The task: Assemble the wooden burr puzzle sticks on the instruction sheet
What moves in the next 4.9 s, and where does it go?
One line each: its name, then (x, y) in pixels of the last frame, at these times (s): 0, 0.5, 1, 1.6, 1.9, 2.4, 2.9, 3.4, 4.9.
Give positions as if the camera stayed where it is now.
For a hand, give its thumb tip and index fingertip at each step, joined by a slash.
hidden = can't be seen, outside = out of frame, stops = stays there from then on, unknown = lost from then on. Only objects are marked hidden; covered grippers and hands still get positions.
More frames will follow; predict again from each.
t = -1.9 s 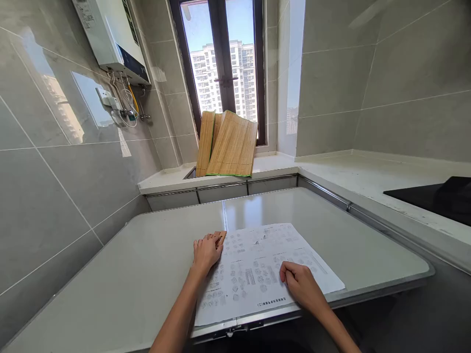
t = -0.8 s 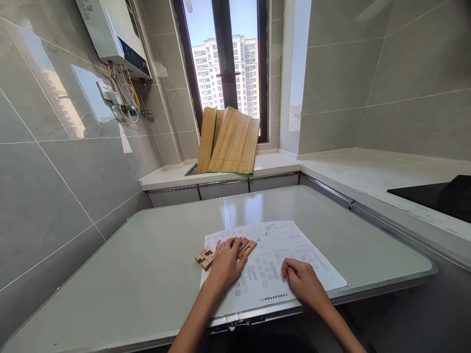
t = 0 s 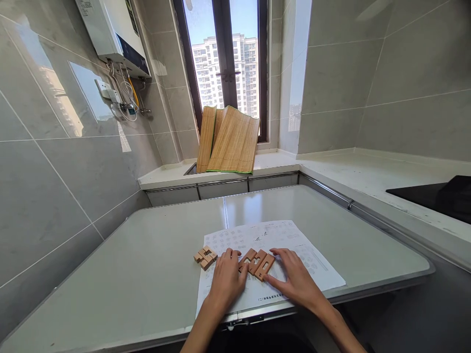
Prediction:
flat brown wooden piece with side notch: (247, 259) (248, 260) (246, 262) (240, 265) (241, 268) (241, 269) (239, 270) (240, 272) (241, 274)
flat brown wooden piece with closed slot: (265, 267) (265, 268) (266, 258) (258, 255) (257, 259) (254, 259) (253, 259) (252, 262) (252, 266)
left hand: (247, 263)/(244, 257) (247, 265)/(243, 272) (238, 262)/(239, 275) (230, 268)/(232, 280) (231, 268)/(233, 282) (232, 269)/(235, 280) (231, 268)/(228, 285) (230, 268)/(230, 281) (233, 271)/(233, 283)
right hand: (269, 274)/(270, 252) (267, 280)/(269, 253) (267, 267)/(269, 248) (267, 262)/(259, 246) (265, 268)/(256, 250) (261, 272)/(254, 251) (258, 273)/(253, 251) (259, 278)/(253, 254) (258, 286)/(252, 256)

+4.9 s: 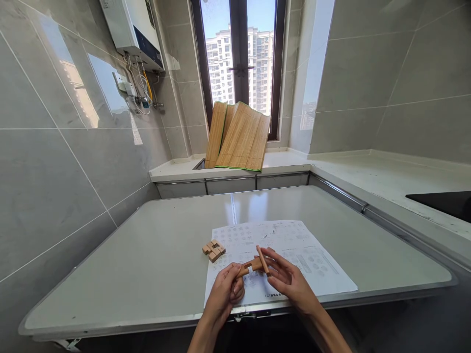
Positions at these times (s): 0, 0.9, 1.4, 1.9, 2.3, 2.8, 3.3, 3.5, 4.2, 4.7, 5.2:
flat brown wooden piece with side notch: (249, 267) (249, 269) (249, 272) (250, 281) (251, 278) (256, 280) (258, 278) (258, 278) (238, 264) stops
flat brown wooden piece with closed slot: (262, 259) (262, 265) (261, 270) (262, 274) (258, 275) (259, 280) (260, 278) (260, 278) (239, 262) stops
flat brown notched wooden piece: (268, 254) (268, 254) (268, 254) (268, 254) (268, 254) (268, 254) (268, 254) (268, 254) (264, 260) (259, 257) (250, 265)
left hand: (242, 263)/(242, 274) (241, 265)/(236, 278) (240, 266)/(237, 279) (248, 273)/(247, 287) (250, 272)/(244, 286) (254, 273)/(252, 287) (257, 270)/(255, 286) (256, 270)/(256, 286) (239, 265)/(244, 271) (238, 265)/(244, 267) (238, 264)/(244, 267)
right hand: (268, 278)/(262, 250) (267, 289)/(260, 253) (266, 294)/(260, 253) (270, 297)/(257, 258) (265, 301)/(255, 259) (267, 308)/(253, 262) (269, 306)/(255, 259) (268, 306)/(255, 261) (260, 270)/(264, 248) (264, 257)/(261, 250) (256, 270)/(254, 255)

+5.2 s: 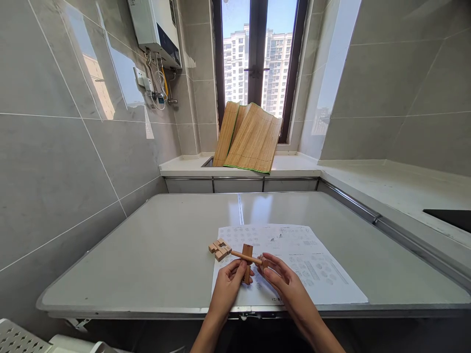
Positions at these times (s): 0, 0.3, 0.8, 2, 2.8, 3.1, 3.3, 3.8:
flat brown wooden piece with side notch: (247, 260) (248, 262) (253, 267) (250, 267) (249, 271) (257, 264) (264, 259) (288, 240)
flat brown wooden piece with closed slot: (247, 257) (248, 259) (252, 265) (245, 265) (242, 271) (254, 258) (261, 254) (286, 240)
flat brown notched wooden piece: (262, 263) (264, 265) (261, 267) (258, 275) (257, 287) (260, 269) (267, 264) (295, 247)
left hand: (249, 261)/(253, 265) (250, 262)/(255, 269) (256, 269)/(260, 274) (245, 267)/(240, 249) (239, 272)/(235, 252) (238, 267)/(238, 256) (251, 270)/(254, 280) (258, 275)/(260, 288)
right hand: (268, 268)/(264, 254) (264, 275)/(263, 256) (259, 278)/(261, 256) (258, 279)/(256, 261) (240, 289)/(245, 266) (262, 267)/(255, 253) (269, 262)/(261, 248) (284, 245)/(289, 233)

